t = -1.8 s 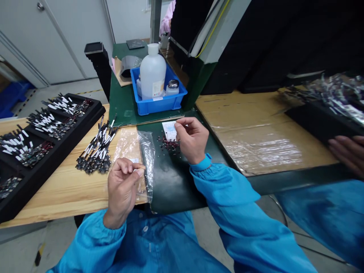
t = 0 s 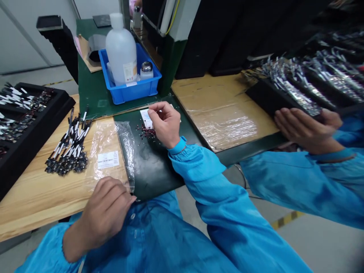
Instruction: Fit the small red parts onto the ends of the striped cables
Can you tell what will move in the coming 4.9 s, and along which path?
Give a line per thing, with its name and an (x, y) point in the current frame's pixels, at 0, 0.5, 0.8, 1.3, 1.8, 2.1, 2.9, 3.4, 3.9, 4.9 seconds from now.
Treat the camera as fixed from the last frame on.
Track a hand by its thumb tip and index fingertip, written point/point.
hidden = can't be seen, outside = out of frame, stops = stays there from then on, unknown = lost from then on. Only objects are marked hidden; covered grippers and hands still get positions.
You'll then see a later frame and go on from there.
black-and-white striped cable: hidden hidden hidden hidden hidden hidden hidden (43, 115) (110, 123) (113, 129)
left hand: (131, 198)/(132, 202) (88, 184)/(87, 187) (65, 175)/(70, 172) (37, 167)/(43, 166) (55, 160)/(50, 163) (57, 160)/(49, 163) (61, 147)/(61, 147) (47, 132)/(47, 133) (114, 138)/(114, 137) (120, 146)/(122, 149)
right hand: (149, 110)/(149, 111) (143, 143)/(140, 143) (139, 145)/(139, 148) (138, 124)/(140, 128) (137, 121)/(137, 121) (136, 122)/(136, 112) (136, 125)/(133, 118) (133, 129)/(132, 122) (126, 138)/(124, 139) (122, 148)/(121, 147)

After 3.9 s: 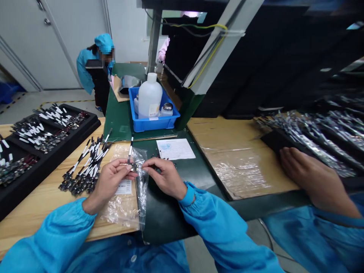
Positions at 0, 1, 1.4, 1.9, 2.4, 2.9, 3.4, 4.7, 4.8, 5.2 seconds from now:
black-and-white striped cable: (131, 149) (132, 156) (129, 155) (130, 156) (128, 155) (127, 156) (128, 156) (118, 160) (119, 161) (118, 169)
left hand: (133, 166)/(131, 163) (137, 174)/(138, 177) (135, 171)/(133, 170) (135, 170)/(129, 161) (136, 171)/(132, 161) (136, 172)/(133, 165) (137, 173)/(134, 168) (134, 173)/(135, 167) (135, 175)/(136, 168) (137, 182)/(140, 168)
right hand: (144, 168)/(142, 168) (139, 176)/(138, 175) (140, 174)/(139, 176) (140, 174)/(140, 176) (141, 174)/(141, 176) (142, 174)/(142, 177) (142, 174)/(142, 176) (140, 173)/(139, 169) (141, 172)/(140, 167) (144, 171)/(145, 164)

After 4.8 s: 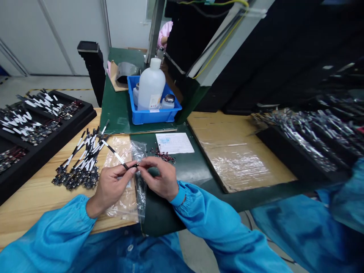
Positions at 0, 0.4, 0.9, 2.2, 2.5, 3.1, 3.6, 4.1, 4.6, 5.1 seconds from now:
black-and-white striped cable: (117, 155) (117, 164) (116, 168) outside outside hidden hidden hidden hidden hidden
black-and-white striped cable: hidden hidden hidden hidden hidden (68, 157) (70, 155) (73, 143) (124, 142) (117, 149)
left hand: (135, 170)/(136, 162) (137, 177)/(139, 162) (138, 178)/(143, 167) outside outside (65, 172)/(64, 173) (66, 169)/(54, 173) (80, 160)/(70, 158) (130, 163)/(125, 150) (127, 161)/(127, 159)
right hand: (141, 167)/(141, 162) (144, 166)/(145, 158) (145, 166)/(144, 164) (141, 169)/(140, 168) (142, 169)/(141, 168) (150, 162)/(149, 162) (152, 159)/(151, 159) (176, 138)/(174, 138) (165, 150)/(161, 151) (162, 151)/(158, 151)

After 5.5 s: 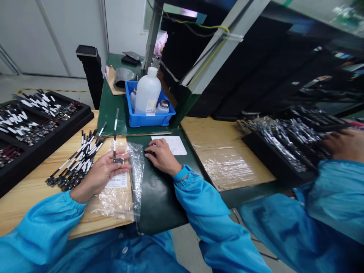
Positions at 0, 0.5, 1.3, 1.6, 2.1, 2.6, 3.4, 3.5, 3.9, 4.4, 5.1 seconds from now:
black-and-white striped cable: (115, 138) (120, 144) (123, 152) (122, 152) (125, 152) (122, 147) (128, 151) stops
left hand: (124, 164)/(125, 152) (127, 163)/(126, 159) (134, 170)/(134, 168) (133, 167)/(132, 172) (134, 170)/(132, 174) (130, 166)/(130, 156) (132, 166)/(129, 166) stops
right hand: (147, 154)/(145, 151) (157, 143)/(159, 145) (142, 159)/(145, 161) (141, 162)/(141, 156) (134, 172)/(132, 170) (137, 166)/(135, 167) stops

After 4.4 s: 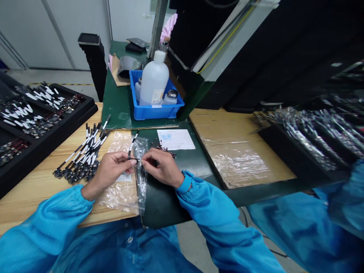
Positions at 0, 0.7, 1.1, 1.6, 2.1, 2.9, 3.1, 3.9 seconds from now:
black-and-white striped cable: (132, 145) (131, 146) (128, 146) (117, 140) (106, 160) (107, 162) (109, 162) outside
left hand: (138, 161)/(135, 163) (138, 162)/(135, 163) (136, 160)/(135, 159) (135, 163)/(132, 161) (138, 169)/(141, 160) (139, 171)/(143, 163) (139, 169)/(143, 162) (1, 159)/outside
right hand: (143, 162)/(142, 163) (143, 162)/(142, 163) (142, 162)/(142, 148) (143, 163)/(143, 162) (146, 160)/(147, 153) (147, 161)/(146, 150) (147, 161)/(144, 152) (145, 162)/(142, 162)

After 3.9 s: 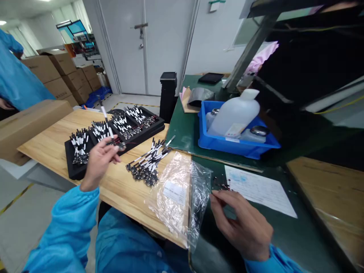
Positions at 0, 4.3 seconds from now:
right hand: (211, 196)/(211, 194) (244, 180)/(238, 183)

